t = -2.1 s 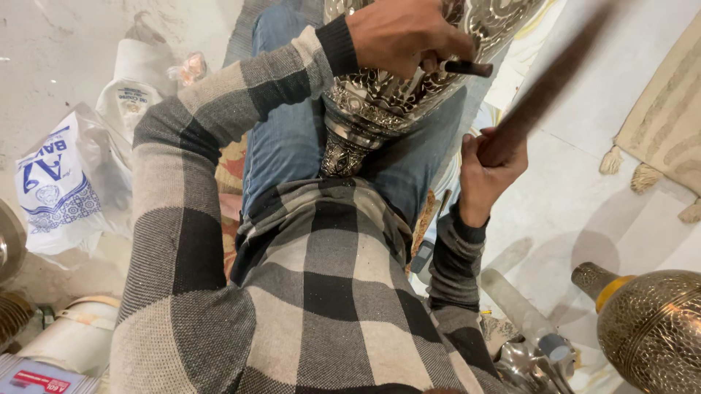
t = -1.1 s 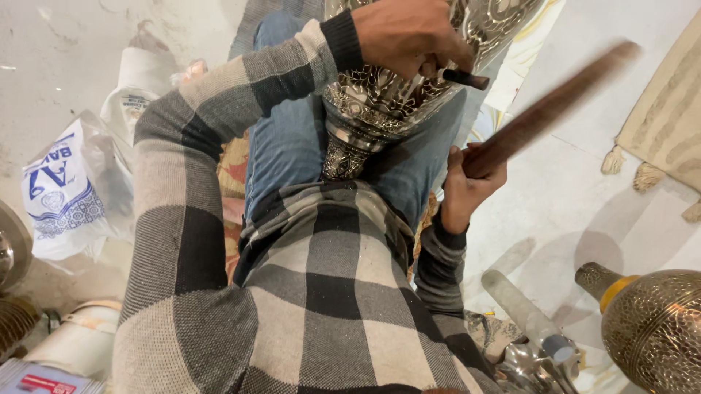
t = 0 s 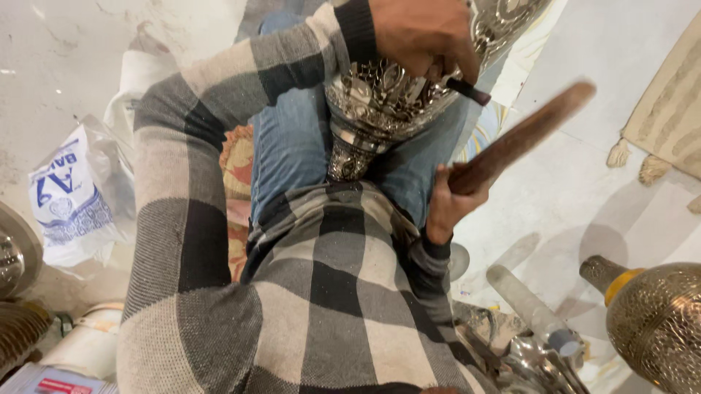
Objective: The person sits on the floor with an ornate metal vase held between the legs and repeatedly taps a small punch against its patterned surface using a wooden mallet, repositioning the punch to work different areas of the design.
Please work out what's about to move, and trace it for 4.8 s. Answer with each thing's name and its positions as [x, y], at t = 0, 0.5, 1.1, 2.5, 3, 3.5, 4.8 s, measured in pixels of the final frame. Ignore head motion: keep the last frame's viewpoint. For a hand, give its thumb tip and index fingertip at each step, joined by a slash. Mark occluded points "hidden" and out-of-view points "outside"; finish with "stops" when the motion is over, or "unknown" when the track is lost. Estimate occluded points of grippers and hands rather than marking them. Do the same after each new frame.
flat wooden mallet stick: [521, 137] [490, 131] [605, 99] [592, 137] [601, 84] [518, 65] [559, 98]
small dark metal punch: [464, 89] [467, 63] [467, 57] [469, 53] [472, 55] [470, 60] [470, 66]
left hand: [448, 70]/[467, 78] [427, 46]/[460, 49] [432, 47]/[470, 39] [431, 50]/[475, 41] [437, 48]/[485, 42] [438, 50]/[482, 48] [440, 44]/[465, 53]
right hand: [443, 166]/[460, 160] [426, 167]/[439, 164] [495, 126]/[525, 124] [481, 141]/[502, 139] [485, 127]/[502, 121] [485, 129]/[502, 116] [475, 134]/[493, 129]

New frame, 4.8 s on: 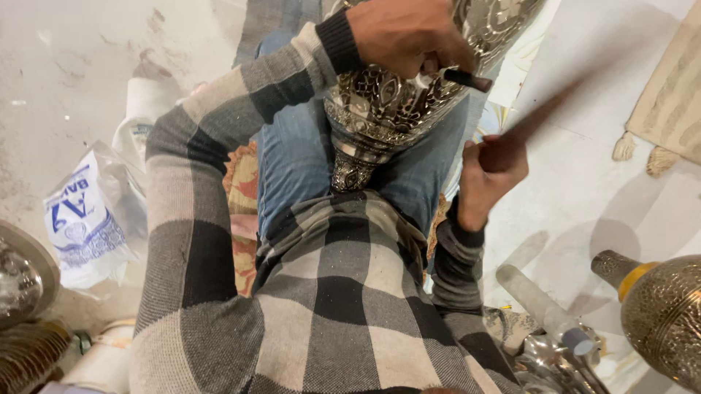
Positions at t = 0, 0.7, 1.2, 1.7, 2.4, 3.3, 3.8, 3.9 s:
flat wooden mallet stick: [553, 104] [592, 112] [576, 108] [503, 86] [477, 134] [548, 52] [475, 17] [501, 46]
small dark metal punch: [462, 78] [469, 70] [471, 72] [464, 52] [452, 21] [445, 36] hidden hidden
left hand: [431, 57]/[456, 65] [435, 55]/[471, 55] [442, 57]/[471, 58] unknown
right hand: [471, 142]/[489, 137] [481, 131]/[501, 129] [480, 130]/[503, 121] [441, 150]/[456, 143] [425, 175]/[436, 166] [554, 102]/[590, 65] [556, 98]/[585, 56] [554, 104]/[578, 66]

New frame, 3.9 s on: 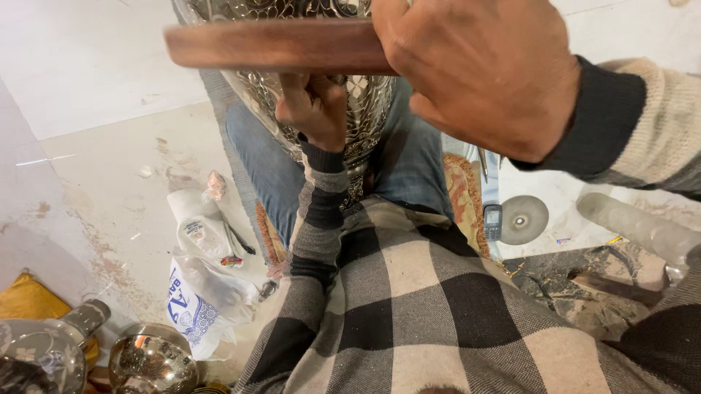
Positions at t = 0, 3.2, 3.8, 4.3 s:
flat wooden mallet stick: [312, 46] hidden [308, 3] outside
small dark metal punch: hidden [312, 33] [322, 39] [326, 29]
left hand: [303, 65]/[282, 39] [298, 51]/[301, 20] [301, 46]/[304, 13] [305, 45]/[311, 10]

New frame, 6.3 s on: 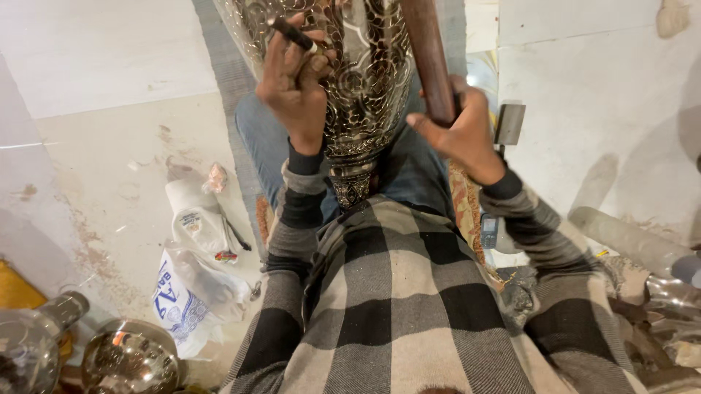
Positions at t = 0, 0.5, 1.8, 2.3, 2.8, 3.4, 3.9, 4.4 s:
flat wooden mallet stick: [427, 49] [312, 35] [229, 25] [279, 11] [331, 9] [307, 1] [308, 0] [343, 2]
small dark metal punch: [296, 36] [312, 59] hidden [317, 53] [319, 46] [326, 42] [329, 42] [326, 37]
left hand: [312, 47]/[294, 22] [312, 65]/[299, 46] [305, 71]/[293, 40] [307, 70]/[305, 36] [309, 56]/[311, 33] [309, 54]/[312, 30] [311, 53]/[316, 27] [318, 50]/[318, 27]
right hand: [410, 120]/[428, 96] [404, 86]/[394, 36] [381, 62]/outside [396, 58]/[369, 2] [410, 61]/[405, 9] [425, 43]/outside [405, 49]/outside [413, 49]/outside

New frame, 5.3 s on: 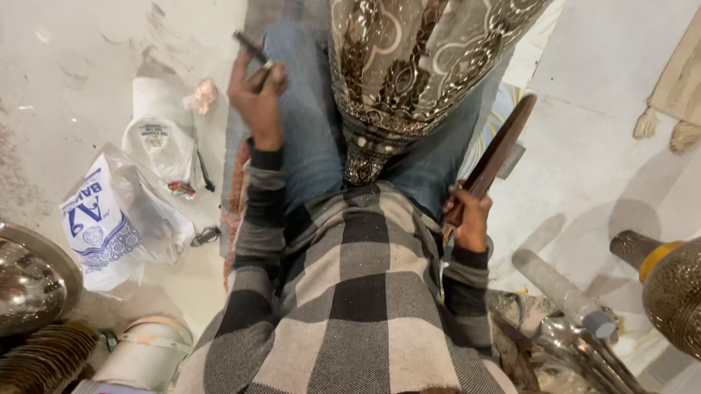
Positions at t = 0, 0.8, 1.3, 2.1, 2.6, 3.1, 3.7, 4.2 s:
flat wooden mallet stick: [493, 159] [471, 122] [472, 106] [439, 96] [473, 101] [483, 104] [498, 99] [500, 99]
small dark metal punch: [253, 50] [371, 60] hidden hidden [412, 79] [416, 80] [422, 82] [425, 85]
left hand: [276, 58]/[253, 34] [378, 74]/[375, 47] [385, 75]/[404, 69] [380, 84]/[405, 69] [380, 80]/[411, 69] [385, 80]/[414, 74] [383, 78]/[422, 71] [388, 83]/[428, 76]
right hand: [455, 188]/[460, 182] [414, 173]/[424, 172] [430, 155]/[444, 149] [499, 136]/[507, 120] [501, 141]/[508, 109] [483, 132]/[510, 130] [502, 125]/[513, 117] [491, 137]/[507, 128]

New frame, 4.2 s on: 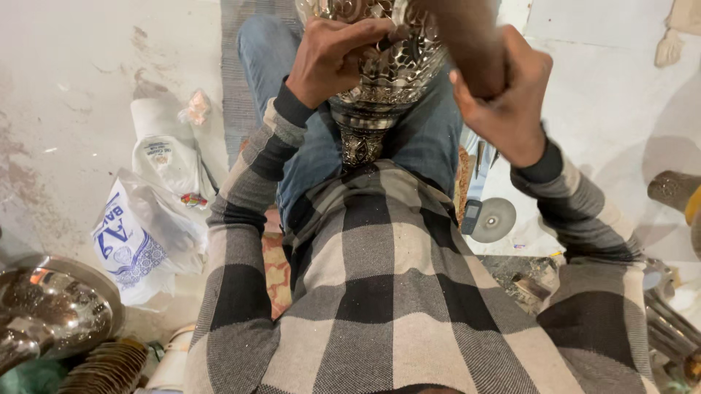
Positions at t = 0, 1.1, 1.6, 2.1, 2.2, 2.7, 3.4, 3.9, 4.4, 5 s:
flat wooden mallet stick: [469, 31] [397, 17] [428, 7] outside [430, 1] outside [574, 8] [466, 18] [464, 42] [530, 46]
small dark metal punch: [392, 38] [364, 48] [378, 28] [384, 22] [384, 25] [389, 22] [400, 27] [406, 32] [406, 31] [400, 35]
left hand: [356, 46]/[392, 26] [351, 32]/[379, 13] [350, 30]/[380, 10] [353, 25]/[385, 8] [356, 27]/[385, 8] [349, 34]/[383, 8] [356, 26]/[395, 6] [360, 14]/[399, 7] [357, 16]/[400, 9] [344, 18]/[398, 15]
right hand: [469, 75]/[482, 61] [485, 73]/[494, 49] [475, 68]/[488, 54] [458, 67]/[477, 55] [462, 71]/[476, 59] [453, 58]/[475, 46] [453, 68]/[473, 58] [462, 103]/[473, 96] [406, 128]/[423, 119] [447, 88]/[465, 79]

